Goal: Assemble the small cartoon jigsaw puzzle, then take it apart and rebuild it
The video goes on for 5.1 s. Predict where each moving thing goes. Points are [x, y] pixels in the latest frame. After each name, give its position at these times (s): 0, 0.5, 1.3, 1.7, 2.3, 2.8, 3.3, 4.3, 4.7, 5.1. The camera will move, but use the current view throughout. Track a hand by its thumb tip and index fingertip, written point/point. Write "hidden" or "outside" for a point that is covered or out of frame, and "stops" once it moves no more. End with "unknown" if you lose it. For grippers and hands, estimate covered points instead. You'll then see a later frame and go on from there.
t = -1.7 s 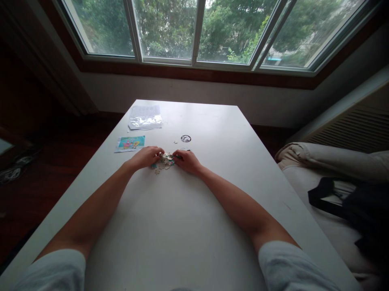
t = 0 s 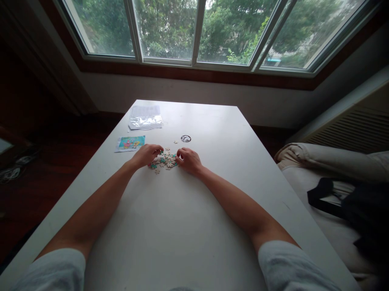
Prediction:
pile of small jigsaw pieces: [164, 161] [161, 161] [166, 161] [167, 161] [165, 161] [164, 161] [165, 161] [174, 161] [171, 157] [172, 157]
left hand: [161, 152]/[164, 152] [156, 152]/[163, 151] [155, 166]/[159, 155] [156, 162]/[159, 158] [157, 157]/[155, 159] [158, 159]/[153, 161] [163, 163]/[160, 156] [175, 168]/[177, 153] [172, 160]/[172, 152] [180, 166]/[174, 150]
right hand: [177, 157]/[178, 158] [170, 166]/[170, 160] [178, 154]/[173, 153] [176, 159]/[178, 159] [173, 163]/[174, 162] [172, 155]/[172, 146] [172, 153]/[172, 145] [186, 166]/[183, 154] [175, 159]/[173, 151] [189, 158]/[185, 153]

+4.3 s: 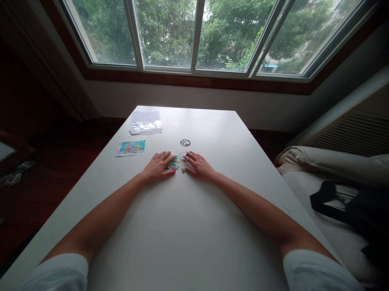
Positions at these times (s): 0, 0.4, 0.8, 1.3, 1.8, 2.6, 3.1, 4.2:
pile of small jigsaw pieces: [173, 165] [170, 161] [172, 161] [172, 160] [171, 158] [174, 157] [173, 155] [170, 153]
left hand: [175, 172]/[176, 157] [172, 164]/[172, 156] [179, 170]/[173, 155] [176, 166]/[173, 154] [176, 166]/[178, 157] [178, 158]/[179, 154] [177, 157]/[177, 151] [173, 154]/[175, 151]
right hand: [186, 170]/[183, 158] [175, 163]/[173, 155] [188, 162]/[184, 157] [183, 167]/[178, 159] [187, 161]/[182, 157] [186, 163]/[183, 158] [186, 163]/[183, 159] [195, 156]/[192, 156]

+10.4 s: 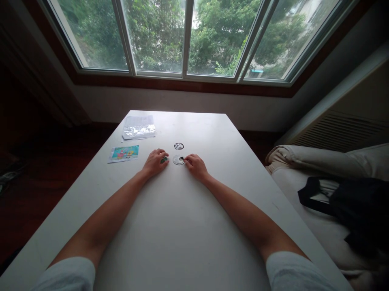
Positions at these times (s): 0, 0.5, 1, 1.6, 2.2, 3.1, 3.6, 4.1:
left hand: [168, 160]/[169, 157] [177, 179]/[179, 170] [176, 185]/[179, 171] [179, 192]/[180, 170] unknown
right hand: [186, 161]/[184, 162] [184, 180]/[184, 168] [183, 187]/[183, 170] [183, 191]/[183, 171] [183, 192]/[183, 171] unknown

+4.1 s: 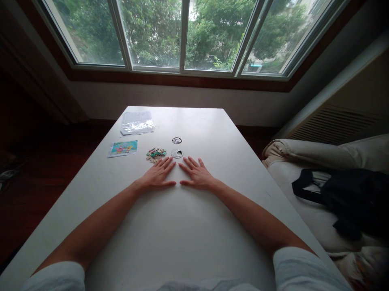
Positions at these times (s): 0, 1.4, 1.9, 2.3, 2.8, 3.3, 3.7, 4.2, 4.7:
pile of small jigsaw pieces: [156, 154] [156, 154] [156, 154] [156, 154] [156, 154] [156, 154] [161, 155] [167, 158] [180, 168]

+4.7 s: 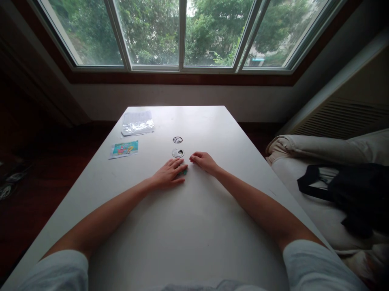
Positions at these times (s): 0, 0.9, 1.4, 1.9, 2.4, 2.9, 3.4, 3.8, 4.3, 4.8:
left hand: [184, 180]/[189, 166] [177, 165]/[179, 162] [176, 164]/[177, 165] [176, 164]/[176, 165] [176, 165]/[174, 165] [175, 164]/[175, 165] [176, 166]/[176, 167] [172, 160]/[172, 162] [171, 163]/[173, 163] [174, 169]/[174, 167]
right hand: [192, 157]/[190, 160] [182, 168]/[181, 164] [181, 167]/[180, 163] [182, 164]/[182, 165] [191, 158]/[192, 159] [184, 164]/[183, 163] [179, 168]/[180, 168] [185, 161]/[185, 163] [189, 159]/[188, 160] [193, 157]/[192, 157]

